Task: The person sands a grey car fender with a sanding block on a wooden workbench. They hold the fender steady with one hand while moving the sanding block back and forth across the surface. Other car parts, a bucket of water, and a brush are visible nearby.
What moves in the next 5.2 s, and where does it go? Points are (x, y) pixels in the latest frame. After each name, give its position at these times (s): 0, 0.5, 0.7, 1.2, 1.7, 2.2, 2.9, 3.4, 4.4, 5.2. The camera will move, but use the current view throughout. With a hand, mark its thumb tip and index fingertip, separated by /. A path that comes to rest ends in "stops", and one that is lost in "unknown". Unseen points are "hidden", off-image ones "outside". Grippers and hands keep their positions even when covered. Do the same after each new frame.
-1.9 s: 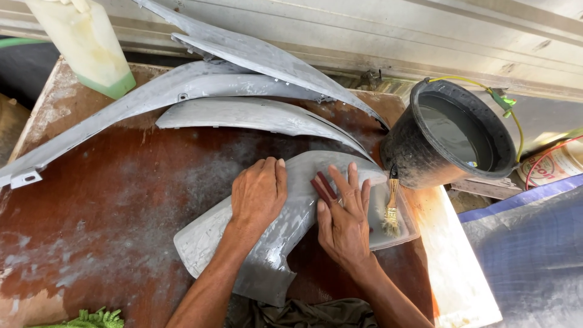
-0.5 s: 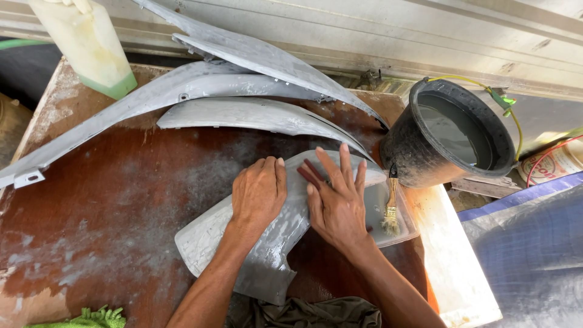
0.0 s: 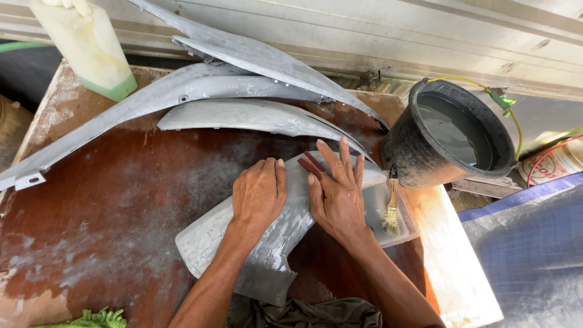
folded reddish-brown sandpaper block: (312, 166) (311, 174) (306, 208) (310, 208) (320, 213) (311, 220) (318, 195) (317, 185) (307, 196) (307, 189)
left hand: (279, 161)/(275, 180) (278, 161)/(274, 180) (277, 163)/(275, 181) (277, 161)/(275, 178) (277, 161)/(275, 179) (277, 164)/(274, 182) (277, 166)/(275, 184) (278, 160)/(275, 180) (231, 197)/(233, 204) (232, 198)/(233, 202)
right hand: (313, 174)/(306, 170) (310, 185)/(304, 173) (304, 222)/(300, 201) (309, 218)/(301, 196) (315, 224)/(308, 200) (311, 232)/(303, 215) (308, 227)/(301, 207) (315, 197)/(306, 176) (307, 207)/(296, 187) (309, 200)/(298, 183)

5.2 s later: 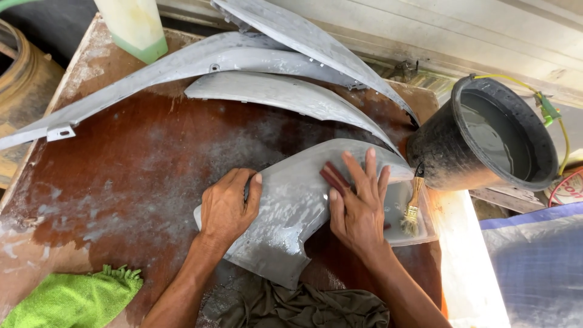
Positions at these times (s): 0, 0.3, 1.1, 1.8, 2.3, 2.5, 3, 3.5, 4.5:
folded reddish-brown sandpaper block: (334, 178) (325, 198) (324, 187) (325, 165) (319, 173) (316, 175) (327, 160) (320, 165) (346, 168)
right hand: (334, 189)/(326, 170) (326, 208)/(319, 192) (322, 198)/(314, 181) (323, 174)/(324, 184) (316, 183)/(313, 173) (315, 184)/(311, 172) (326, 169)/(325, 172) (317, 175)/(314, 164) (345, 178)/(337, 167)

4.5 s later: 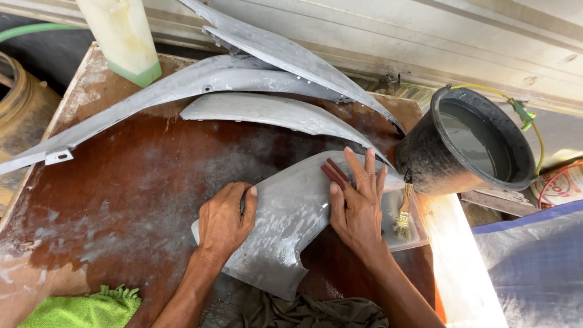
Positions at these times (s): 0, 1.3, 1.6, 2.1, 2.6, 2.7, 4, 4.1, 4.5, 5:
folded reddish-brown sandpaper block: (335, 174) (325, 193) (312, 227) (316, 216) (311, 209) (310, 203) (307, 189) (306, 201) (309, 192) (311, 200)
right hand: (335, 183)/(327, 173) (323, 207)/(319, 190) (311, 240)/(306, 219) (316, 229)/(309, 210) (311, 220)/(308, 210) (309, 219)/(306, 204) (306, 201)/(299, 185) (302, 214)/(296, 196) (308, 206)/(301, 184) (311, 213)/(306, 195)

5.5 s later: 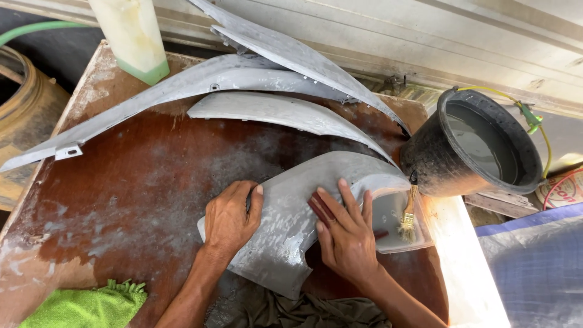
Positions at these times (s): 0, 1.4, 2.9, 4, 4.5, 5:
folded reddish-brown sandpaper block: (322, 208) (389, 202) (386, 216) (330, 199) (312, 204) (302, 212)
left hand: (256, 189)/(254, 191) (259, 188)/(256, 185) (398, 257)/(382, 240) (288, 216)/(273, 183) (267, 208)/(254, 183) (255, 204)/(245, 190)
right hand: (321, 223)/(315, 204) (382, 211)/(373, 191) (390, 225)/(384, 219) (322, 219)/(320, 186) (308, 224)/(309, 205) (300, 229)/(299, 212)

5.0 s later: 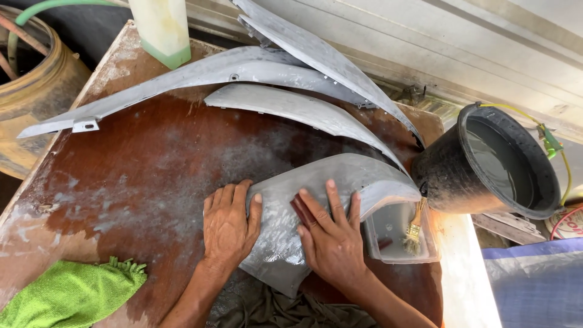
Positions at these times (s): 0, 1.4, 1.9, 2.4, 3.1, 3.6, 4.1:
folded reddish-brown sandpaper block: (304, 210) (309, 251) (312, 246) (323, 234) (315, 228) (309, 235) (302, 239)
right hand: (301, 227)/(301, 210) (310, 264)/(302, 242) (314, 259)/(307, 237) (324, 246)/(316, 223) (314, 241)/(309, 220) (311, 248)/(304, 228) (303, 254)/(298, 236)

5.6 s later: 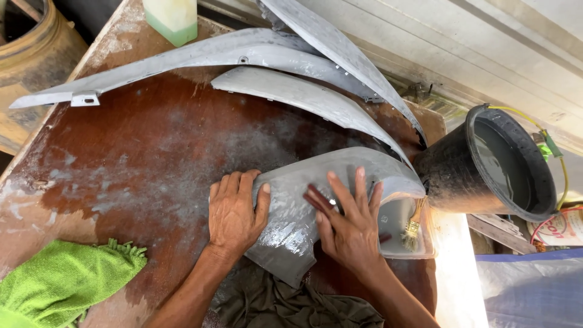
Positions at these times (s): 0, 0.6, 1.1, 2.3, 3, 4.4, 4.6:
folded reddish-brown sandpaper block: (319, 200) (323, 195) (316, 205) (297, 183) (301, 201) (313, 233) (319, 206)
right hand: (319, 211)/(313, 197) (323, 209)/(319, 194) (318, 219)/(314, 202) (300, 198)/(297, 183) (305, 214)/(303, 200) (315, 243)/(309, 228) (319, 224)/(318, 213)

